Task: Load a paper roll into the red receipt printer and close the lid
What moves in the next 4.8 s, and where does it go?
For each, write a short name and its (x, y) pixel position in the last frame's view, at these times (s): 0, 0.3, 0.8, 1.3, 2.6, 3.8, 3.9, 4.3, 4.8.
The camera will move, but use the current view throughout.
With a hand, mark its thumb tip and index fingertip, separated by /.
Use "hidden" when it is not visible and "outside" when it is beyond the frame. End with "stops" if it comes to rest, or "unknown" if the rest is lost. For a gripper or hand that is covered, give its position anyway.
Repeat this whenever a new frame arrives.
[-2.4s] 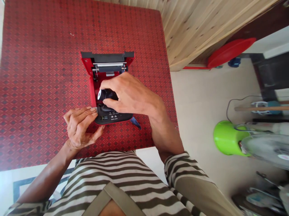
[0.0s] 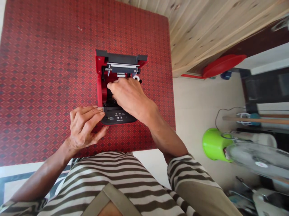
red receipt printer with black lid: (118, 81) (118, 81) (118, 81) (122, 91) (119, 84) stops
black paper roll with white ends: (113, 96) (115, 95) (119, 97) hidden hidden (114, 94) (113, 93) (117, 93) (144, 106)
left hand: (106, 124)/(105, 114) (106, 124)/(105, 115) (108, 121)/(106, 98) (122, 122)/(125, 84) (109, 122)/(105, 118) (108, 123)/(104, 115) (109, 123)/(104, 115) (109, 123)/(104, 114) (111, 123)/(108, 116)
right hand: (110, 89)/(107, 95) (116, 105)/(109, 104) (120, 110)/(117, 112) (129, 115)/(120, 117) (132, 105)/(128, 108) (113, 89)/(111, 96) (110, 88)/(109, 95) (116, 95)/(113, 94) (137, 110)/(139, 102)

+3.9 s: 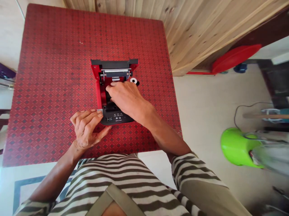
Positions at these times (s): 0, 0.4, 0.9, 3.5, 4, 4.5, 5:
black paper roll with white ends: (134, 82) (134, 82) (134, 82) hidden (101, 119) (114, 136) (118, 131)
black paper roll with white ends: (111, 96) (114, 95) (141, 106) hidden hidden (138, 106) (138, 106)
right hand: (109, 92)/(108, 98) (113, 97)/(111, 97) (136, 111)/(138, 103) (114, 125)/(117, 115) (105, 136)/(91, 129) (113, 160)/(109, 132) (119, 138)/(101, 130)

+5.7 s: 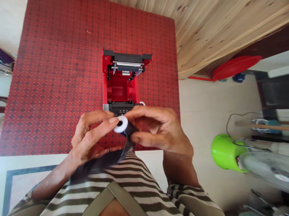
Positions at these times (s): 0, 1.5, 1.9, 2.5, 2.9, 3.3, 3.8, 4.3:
red receipt printer with black lid: (123, 83) (123, 83) (123, 83) (124, 92) (123, 92) (126, 83) stops
black paper roll with white ends: (124, 127) (120, 94) (125, 92) hidden hidden hidden hidden hidden
left hand: (120, 142)/(115, 120) (100, 121)/(99, 111) unknown
right hand: (130, 138)/(121, 120) (118, 104)/(116, 98) (124, 119)/(124, 111) (131, 116)/(124, 117) (127, 117)/(123, 117) (157, 103)/(151, 101) (145, 94)/(143, 103) (145, 94)/(143, 103)

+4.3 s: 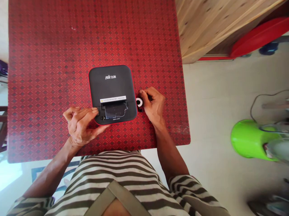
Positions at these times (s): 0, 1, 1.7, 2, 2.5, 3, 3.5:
black paper roll with white ends: hidden (107, 95) (145, 68) (135, 80) stops
black paper roll with white ends: (139, 103) (139, 103) (139, 103) (139, 103) (140, 102) (177, 114) (103, 91)
right hand: (141, 90)/(140, 99) (109, 91)/(107, 92) (137, 69)/(144, 68) (127, 80)/(133, 78) (139, 105)/(139, 98) (156, 121)/(158, 108) (116, 92)/(112, 93)

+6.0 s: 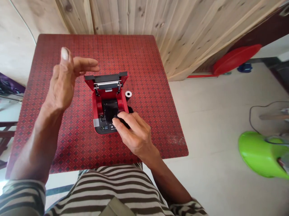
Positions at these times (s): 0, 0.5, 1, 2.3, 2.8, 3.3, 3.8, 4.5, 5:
black paper roll with white ends: (110, 108) hidden hidden hidden (110, 107) (109, 107) (107, 103) (139, 120) (136, 119)
right hand: (119, 122)/(112, 123) (118, 123)/(112, 123) (114, 126)/(108, 123) (139, 111)/(137, 111) (138, 111)/(136, 111) (110, 104)/(108, 107) (110, 101)/(103, 101) (134, 125)/(135, 118) (138, 104)/(137, 97)

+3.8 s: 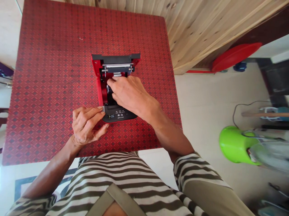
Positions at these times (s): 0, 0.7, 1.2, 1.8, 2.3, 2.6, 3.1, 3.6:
black paper roll with white ends: (136, 83) (136, 83) (136, 83) (160, 88) (138, 105) (120, 99) (117, 94) (113, 93)
black paper roll with white ends: (112, 91) (144, 110) (142, 109) stops
right hand: (115, 89)/(107, 88) (139, 115)/(140, 108) (143, 94)/(143, 86) (156, 94)/(143, 83) (135, 115)/(121, 96) (118, 111)/(107, 94) (121, 99)/(115, 94) (120, 94)/(116, 96)

